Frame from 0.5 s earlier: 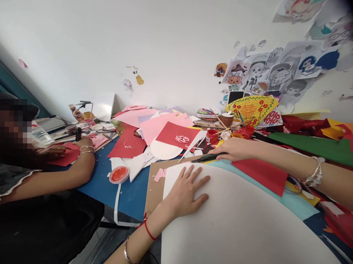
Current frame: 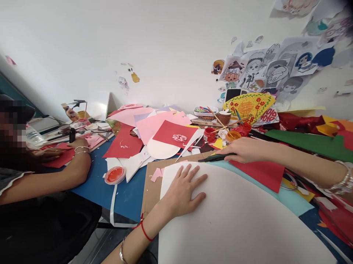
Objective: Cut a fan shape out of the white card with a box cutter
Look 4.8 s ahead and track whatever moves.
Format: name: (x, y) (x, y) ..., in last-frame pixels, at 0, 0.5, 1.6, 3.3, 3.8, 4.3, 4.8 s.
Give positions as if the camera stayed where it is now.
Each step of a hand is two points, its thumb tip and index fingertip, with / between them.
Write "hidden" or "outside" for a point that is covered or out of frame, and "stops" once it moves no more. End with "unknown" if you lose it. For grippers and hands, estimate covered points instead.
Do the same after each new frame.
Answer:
white fan-shaped card: (227, 226) (227, 231) (225, 233) (221, 235) (218, 232) stops
dark green box cutter: (217, 158) (229, 163) (244, 168) (277, 188) (291, 199) (297, 202) (324, 223)
left hand: (205, 195)/(208, 176) (218, 195)/(215, 173) (236, 204)/(224, 174) (256, 217)/(246, 181) (256, 215)/(245, 181) stops
right hand: (226, 157)/(215, 154) (239, 165)/(227, 161) (257, 172)/(242, 167) (298, 196)/(282, 189) (316, 209)/(297, 200) (326, 216)/(308, 209) outside/(324, 218)

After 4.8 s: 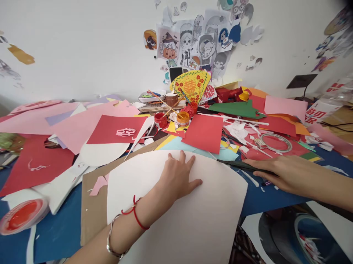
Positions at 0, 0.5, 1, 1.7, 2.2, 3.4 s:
white fan-shaped card: (174, 214) (172, 214) (171, 215) (179, 204) (187, 197) (182, 198)
dark green box cutter: (243, 166) (257, 176) (258, 166) (258, 153) (231, 145) (218, 145)
left hand: (203, 181)/(194, 156) (202, 180)/(194, 155) (201, 180)/(194, 155) (194, 158)/(193, 148) (203, 140)/(200, 128) (175, 147)/(169, 149)
right hand: (258, 168)/(243, 163) (272, 180)/(256, 172) unknown

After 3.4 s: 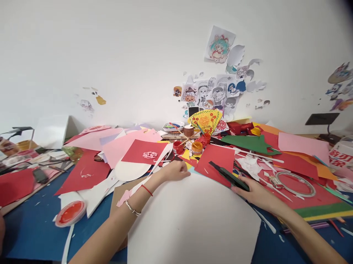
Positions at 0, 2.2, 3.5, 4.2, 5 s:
white fan-shaped card: (192, 227) (210, 218) (194, 224) (192, 222) (202, 221)
dark green box cutter: (229, 177) (255, 159) (227, 167) (237, 170) (224, 162)
left hand: (189, 173)/(184, 174) (189, 140)/(183, 150) (221, 182)/(213, 179) (148, 163)/(148, 162) (186, 193)/(190, 179)
right hand: (232, 186)/(232, 184) (251, 176)/(248, 165) (221, 179)/(224, 179) (230, 179)/(233, 181) (224, 171)/(227, 170)

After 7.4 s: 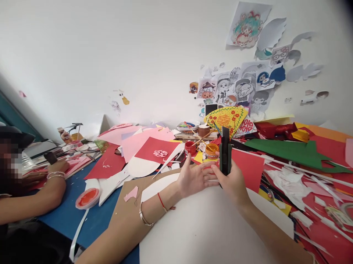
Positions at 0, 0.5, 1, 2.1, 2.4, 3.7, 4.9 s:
white fan-shaped card: (212, 231) (212, 231) (212, 231) (212, 231) (212, 231) (212, 231) (212, 263)
dark green box cutter: (225, 154) (236, 148) (189, 152) (202, 152) (181, 143) (172, 128) outside
left hand: (191, 152)/(217, 164) (199, 159)/(206, 159) (191, 158)/(191, 163) (166, 139)/(188, 150) (163, 139)/(191, 146) (150, 138)/(165, 134) outside
right hand: (213, 164)/(215, 157) (230, 160)/(231, 154) (181, 165)/(185, 164) (188, 155)/(190, 155) (168, 157)/(173, 148) (168, 143)/(165, 137) outside

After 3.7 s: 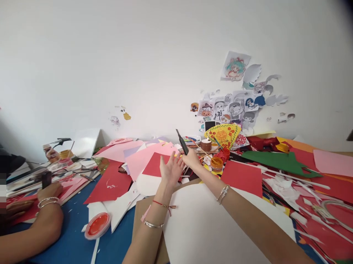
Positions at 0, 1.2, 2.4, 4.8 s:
white fan-shaped card: (223, 231) outside (228, 191) (135, 200)
dark green box cutter: (183, 143) outside (336, 233) (270, 161)
left hand: (164, 153)/(177, 149) outside (173, 203)/(175, 187) (120, 246)/(115, 240)
right hand: (180, 157)/(177, 152) outside (292, 234)/(283, 223) (263, 168)/(263, 169)

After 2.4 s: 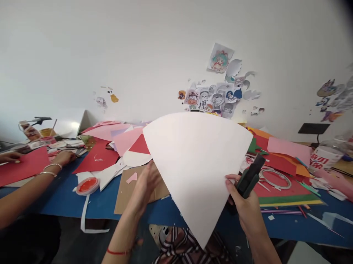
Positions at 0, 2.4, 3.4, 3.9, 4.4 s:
white fan-shaped card: (199, 165) (122, 169) (122, 168) (160, 187) hidden
dark green box cutter: (249, 177) (230, 141) (212, 173) (281, 216) (282, 209)
left hand: (149, 162)/(154, 157) (106, 196)/(101, 195) (106, 198)/(106, 188) (147, 202)/(147, 197) unknown
right hand: (226, 180)/(225, 178) (225, 147)/(225, 148) (206, 177)/(203, 171) (257, 206)/(259, 217) (266, 206)/(266, 215)

